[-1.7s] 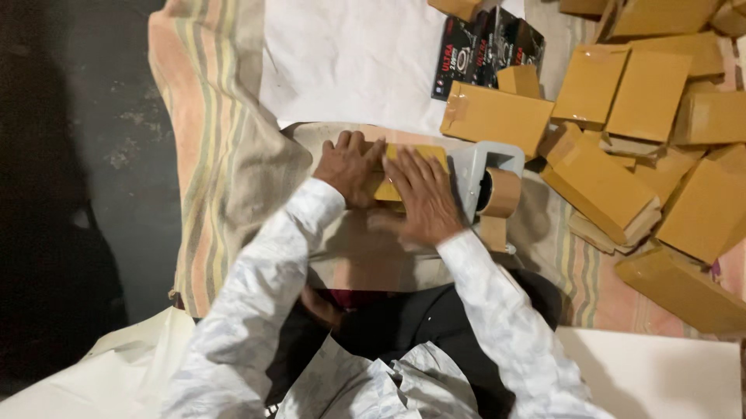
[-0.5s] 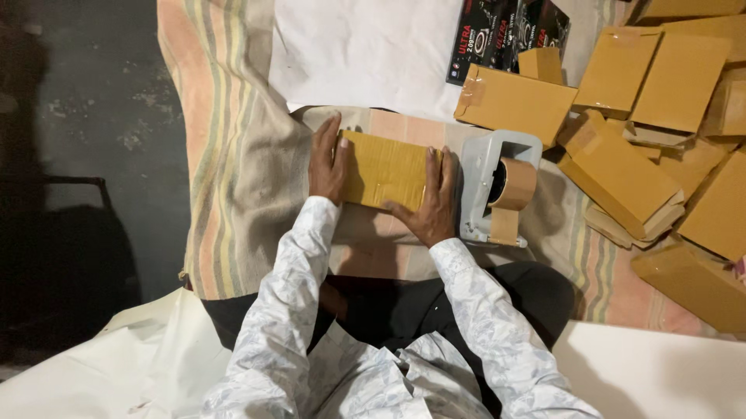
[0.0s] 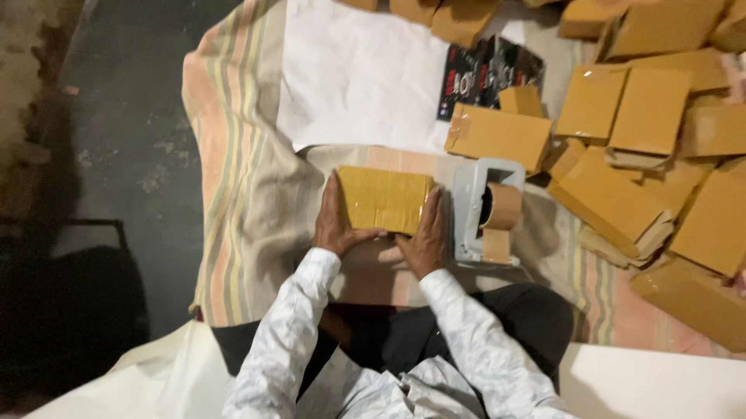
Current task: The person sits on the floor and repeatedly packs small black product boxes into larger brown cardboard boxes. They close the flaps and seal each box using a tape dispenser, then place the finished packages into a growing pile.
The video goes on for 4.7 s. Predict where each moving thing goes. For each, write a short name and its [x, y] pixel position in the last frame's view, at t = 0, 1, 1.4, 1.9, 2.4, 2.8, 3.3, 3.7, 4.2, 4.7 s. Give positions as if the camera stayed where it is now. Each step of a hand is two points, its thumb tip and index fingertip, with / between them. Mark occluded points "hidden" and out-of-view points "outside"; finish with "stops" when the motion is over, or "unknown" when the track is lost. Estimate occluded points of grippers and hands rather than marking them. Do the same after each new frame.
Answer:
yellow tape-wrapped box: [384, 200] [389, 196] [395, 196] [384, 187] [378, 192] [388, 196] [381, 201] [382, 259] [494, 117] [525, 61]
left hand: [382, 232]/[330, 169] [398, 236]/[427, 170] [395, 236]/[394, 178] [351, 179]/[331, 162] [343, 170]/[337, 184] [349, 173]/[346, 159] [349, 171]/[344, 164] [334, 190]/[349, 190] [404, 218]/[410, 201] [408, 209]/[409, 186]
right hand: [392, 231]/[438, 186] [413, 211]/[448, 181] [419, 206]/[434, 175] [360, 190]/[368, 157] [387, 187]/[402, 153] [358, 183]/[372, 160] [405, 198]/[418, 181] [421, 280]/[418, 263] [534, 161]/[515, 153] [557, 82]/[542, 89]

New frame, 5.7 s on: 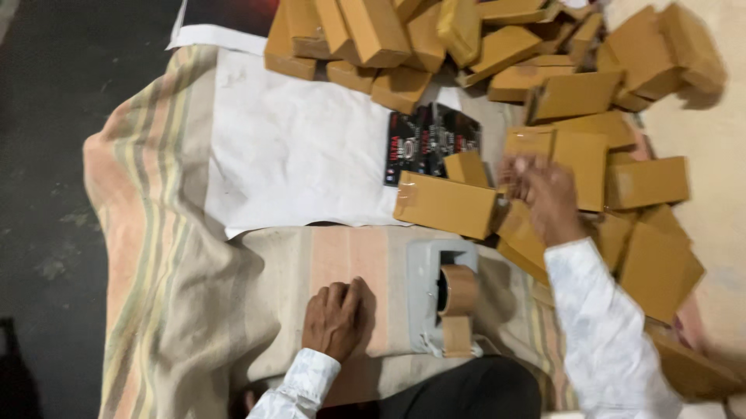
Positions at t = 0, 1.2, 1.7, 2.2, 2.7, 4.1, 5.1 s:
left hand: [358, 305]/[356, 279] [360, 303]/[357, 279] [360, 303]/[355, 280] [359, 304]/[355, 280] [358, 301]/[354, 277] [368, 289]/[349, 254] outside
right hand: [518, 163]/[508, 157] [490, 292]/[484, 287] [489, 292]/[482, 286] [488, 290]/[481, 285] [491, 288]/[486, 282] [492, 192]/[490, 185] [468, 407]/outside

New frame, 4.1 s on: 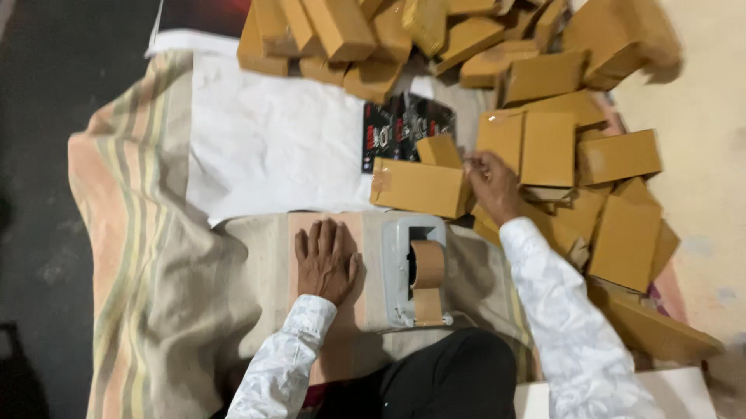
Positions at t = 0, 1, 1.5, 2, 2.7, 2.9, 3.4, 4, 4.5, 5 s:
left hand: [357, 256]/[338, 223] outside [325, 325]/[313, 293] [340, 319]/[347, 292] [340, 284]/[338, 272] [344, 245]/[326, 216] [339, 257]/[314, 228] [341, 255]/[316, 226] stops
right hand: [470, 165]/[468, 158] [445, 357]/[441, 380] [487, 321]/[470, 330] [192, 407]/[218, 397] [417, 256]/[421, 263] [466, 141]/[463, 132] [484, 110]/[489, 103] [494, 99]/[495, 79] [499, 102]/[500, 85] [466, 121]/[467, 107]

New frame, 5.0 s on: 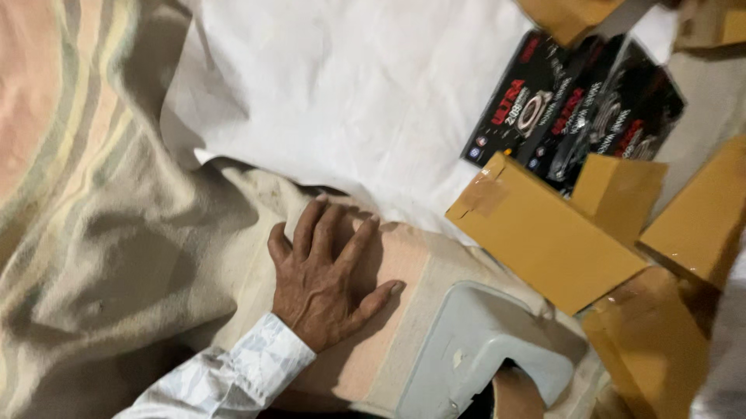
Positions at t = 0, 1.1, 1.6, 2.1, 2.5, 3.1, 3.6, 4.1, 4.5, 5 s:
brown cardboard box: hidden hidden hidden [405, 403] outside outside outside outside outside outside
black ULTRA smartwatch box: [647, 120] [647, 120] [647, 120] [647, 120] [647, 120] [675, 104] outside outside outside outside
left hand: [398, 288]/[372, 219] [402, 292]/[374, 221] [409, 290]/[373, 214] [330, 276]/[356, 222] [380, 330]/[361, 252] [363, 409]/[366, 333] outside/[331, 378] outside [363, 410]/[357, 369] [316, 405]/[310, 359]
right hand: [691, 119]/[711, 94] [573, 198]/[580, 185] [563, 262]/[569, 246] outside [711, 224]/[716, 208] [634, 118]/[719, 104] outside outside outside outside

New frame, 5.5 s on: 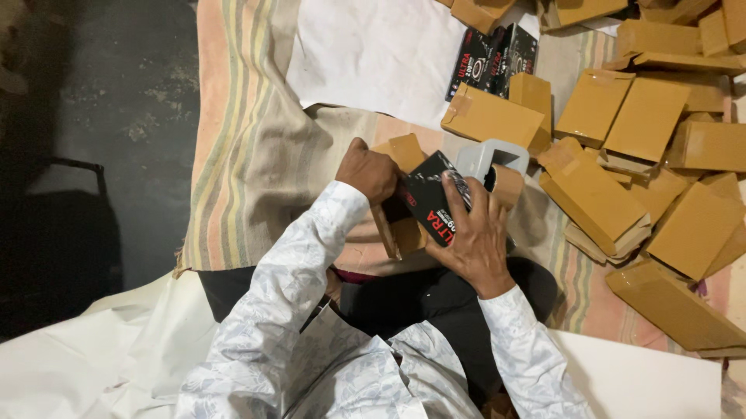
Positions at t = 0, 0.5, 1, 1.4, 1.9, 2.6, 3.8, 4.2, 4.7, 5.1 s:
brown cardboard box: [399, 198] [402, 227] [391, 223] [395, 183] [388, 183] [397, 183] [418, 204] [408, 198] [403, 195] [404, 189]
black ULTRA smartwatch box: [438, 198] [426, 176] [379, 145] [351, 128] [339, 119] [372, 121] [398, 164] [385, 148] [445, 162] [427, 155]
left hand: [390, 177]/[390, 184] [389, 161]/[382, 173] [339, 155]/[343, 157] [303, 150]/[318, 152] [299, 153]/[312, 151] [315, 147]/[337, 155] [387, 168]/[384, 150] [390, 150]/[390, 132] [366, 149]/[377, 121] [366, 153]/[372, 118]
right hand: [428, 239]/[446, 173] [479, 207]/[503, 186] [410, 216]/[418, 197] [422, 143]/[432, 132] [407, 178]/[408, 174] [431, 154]/[427, 144] [450, 165]/[437, 154] [433, 159]/[425, 148] [494, 161]/[483, 149] [459, 160]/[450, 165]

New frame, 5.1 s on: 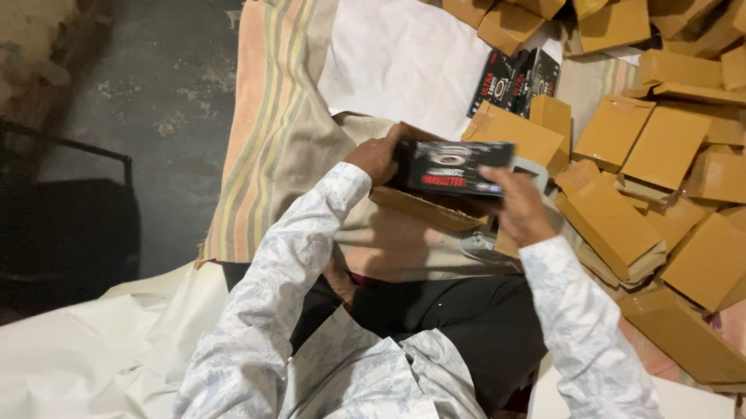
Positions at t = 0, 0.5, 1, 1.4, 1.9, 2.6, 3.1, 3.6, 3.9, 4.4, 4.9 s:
brown cardboard box: [425, 200] [431, 177] [425, 176] [425, 174] [427, 176] [435, 177] [432, 174] [425, 180] [424, 172] [421, 175] [413, 178]
black ULTRA smartwatch box: [452, 168] [434, 172] [422, 176] [421, 176] [424, 178] [440, 177] [440, 177] hidden hidden hidden hidden
left hand: [391, 162]/[400, 129] [384, 164]/[386, 132] [380, 164]/[384, 136] [381, 162]/[385, 139] [388, 159]/[396, 136] [427, 190]/[411, 168] [427, 213]/[434, 135] [434, 211]/[442, 160] [428, 228]/[444, 168] [455, 251]/[508, 200] [464, 222]/[516, 203]
right hand: [484, 175]/[473, 179] [464, 186]/[484, 189] [438, 203]/[458, 186] [444, 205]/[443, 174] [443, 195]/[448, 185] [444, 208]/[465, 198] [439, 210]/[452, 191] [436, 219]/[456, 182] [442, 244]/[460, 215] [514, 238]/[506, 245] [513, 234]/[506, 236]

